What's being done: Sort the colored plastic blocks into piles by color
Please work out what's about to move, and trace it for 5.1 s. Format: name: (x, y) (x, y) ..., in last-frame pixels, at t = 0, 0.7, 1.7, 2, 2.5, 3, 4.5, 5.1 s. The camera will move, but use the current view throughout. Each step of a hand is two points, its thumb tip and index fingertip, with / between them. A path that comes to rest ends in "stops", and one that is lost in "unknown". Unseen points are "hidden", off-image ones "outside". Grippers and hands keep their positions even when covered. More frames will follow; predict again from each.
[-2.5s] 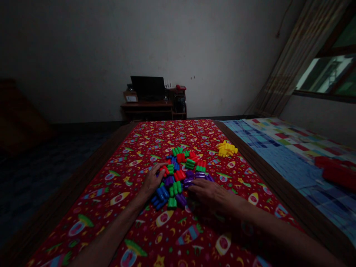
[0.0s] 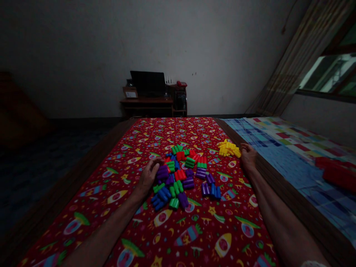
purple block: (162, 173) (153, 178) stops
red block: hidden hidden (179, 160) (202, 145) (206, 147) stops
red block: hidden hidden hidden (191, 161) (190, 159) (199, 147) stops
red block: hidden hidden (186, 170) (186, 170) (186, 170) (187, 168) (200, 153) (200, 153)
red block: hidden hidden (161, 163) (161, 163) (161, 163) (161, 163) (161, 163) (168, 162)
left hand: (161, 163)/(162, 161) (149, 160)/(153, 157) (157, 162)/(158, 159) (157, 163)/(158, 160) (157, 163)/(159, 160) (158, 163)/(159, 160) (157, 164)/(160, 161) (169, 169)/(170, 164)
right hand: (243, 149)/(240, 145) (182, 152)/(175, 151) (179, 159)/(175, 156) (199, 147)/(199, 142) (187, 162)/(185, 159) (184, 168)/(181, 165) (180, 168)/(179, 165) (170, 160)/(172, 160)

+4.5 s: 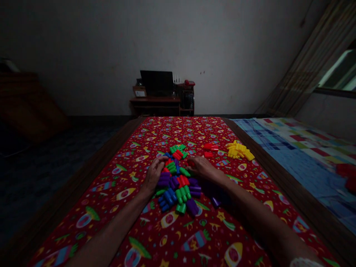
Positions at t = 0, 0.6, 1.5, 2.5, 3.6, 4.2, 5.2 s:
red block: (169, 162) (176, 162) (201, 149) (201, 149) (201, 149) (201, 149) hidden
left hand: (165, 163)/(167, 160) (176, 169)/(178, 163) (166, 163)/(166, 159) (168, 166)/(174, 162) (172, 167)/(173, 157) (170, 163)/(169, 160) (162, 171)/(166, 164)
right hand: (187, 168)/(186, 165) (178, 160)/(180, 160) (178, 156)/(177, 150) unknown

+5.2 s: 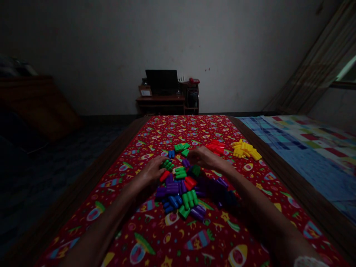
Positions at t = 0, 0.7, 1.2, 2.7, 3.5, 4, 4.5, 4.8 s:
red block: (190, 182) (187, 180) (218, 145) hidden hidden hidden hidden hidden
red block: (165, 176) (165, 166) (173, 163) (216, 144) hidden hidden hidden hidden
green block: hidden hidden hidden hidden hidden hidden (178, 158) (190, 157)
left hand: (166, 169)/(170, 162) (168, 165)/(166, 170) (172, 166)/(174, 163) (203, 204)/(211, 187) (166, 156)/(173, 151) (154, 156)/(162, 154) (161, 158)/(168, 155) (163, 160)/(170, 158)
right hand: (194, 161)/(190, 163) (189, 188)/(185, 181) (216, 143)/(217, 140) (215, 145)/(211, 144) (212, 206)/(211, 178) (187, 146)/(183, 141) (177, 160)/(174, 157) (195, 161)/(189, 155)

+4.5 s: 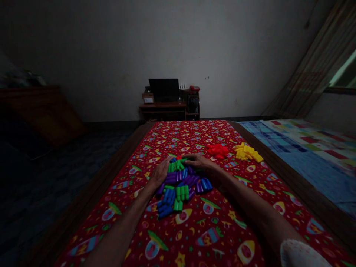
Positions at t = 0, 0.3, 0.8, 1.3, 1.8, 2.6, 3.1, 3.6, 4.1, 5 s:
green block: (184, 161) (196, 160) (253, 169) (255, 171) (255, 171) (255, 171) hidden hidden hidden hidden
green block: hidden hidden (195, 161) (195, 162) (195, 162) (194, 163) (229, 161) (247, 171) hidden hidden
left hand: (169, 161)/(174, 158) (171, 163)/(176, 161) (171, 163)/(176, 162) (171, 163)/(175, 167) stops
right hand: (184, 163)/(180, 160) (200, 163)/(195, 158) (255, 173)/(254, 172) (199, 164)/(194, 157) (190, 153)/(186, 148) (195, 161)/(194, 160) (230, 165)/(226, 162) (246, 169)/(243, 167) (233, 170)/(228, 166) (246, 174)/(244, 173)

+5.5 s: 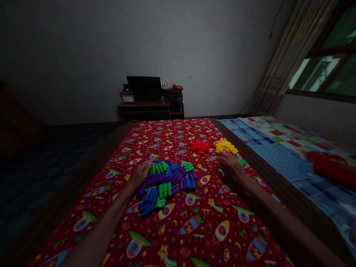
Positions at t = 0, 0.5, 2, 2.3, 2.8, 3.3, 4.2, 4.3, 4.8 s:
green block: (188, 167) (197, 164) hidden hidden hidden hidden hidden hidden hidden
green block: (164, 167) (164, 167) (167, 165) (207, 151) (241, 160) hidden hidden hidden hidden
green block: (155, 169) (155, 169) (155, 169) (155, 169) (154, 168) (161, 163) (234, 158) hidden hidden
green block: hidden hidden hidden (167, 165) (167, 165) (167, 165) (165, 165) (166, 165) (189, 164)
left hand: (153, 162)/(156, 167) (153, 162)/(156, 166) (153, 163)/(157, 168) (154, 163)/(157, 167) (153, 168)/(158, 167) (165, 167)/(162, 157) (170, 168)/(171, 162) (168, 167)/(169, 160) (184, 171)/(183, 164)
right hand: (218, 164)/(215, 162) (197, 166)/(193, 162) (174, 164)/(169, 161) (211, 151)/(208, 150) (241, 155)/(239, 155) (193, 167)/(188, 161) (233, 152)/(232, 156) (230, 148)/(229, 153) (194, 167)/(193, 170)

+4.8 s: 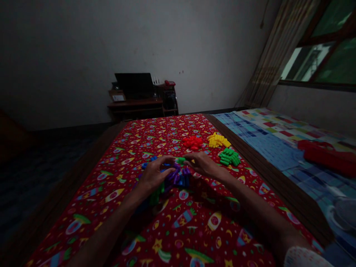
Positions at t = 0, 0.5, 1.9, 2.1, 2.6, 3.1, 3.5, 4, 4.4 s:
green block: (181, 160) (229, 151) hidden hidden hidden hidden hidden hidden hidden
green block: (159, 187) (160, 186) (237, 154) hidden hidden hidden hidden hidden hidden
small green block: (154, 199) (154, 199) hidden (165, 179) (179, 170) (234, 154) hidden hidden hidden
left hand: (175, 168)/(175, 161) (155, 190)/(161, 180) (153, 194)/(162, 185) (162, 183)/(168, 177) (175, 173)/(174, 171) (169, 170)/(173, 171) (169, 172)/(174, 173) (171, 175)/(176, 176) (170, 174)/(175, 176)
right hand: (185, 163)/(185, 166) (232, 152)/(232, 154) (236, 152)/(238, 156) (236, 146)/(237, 151) (182, 173)/(179, 172) (229, 152)/(228, 154) (244, 163)/(237, 158) (237, 154)/(235, 150) (233, 147)/(231, 149)

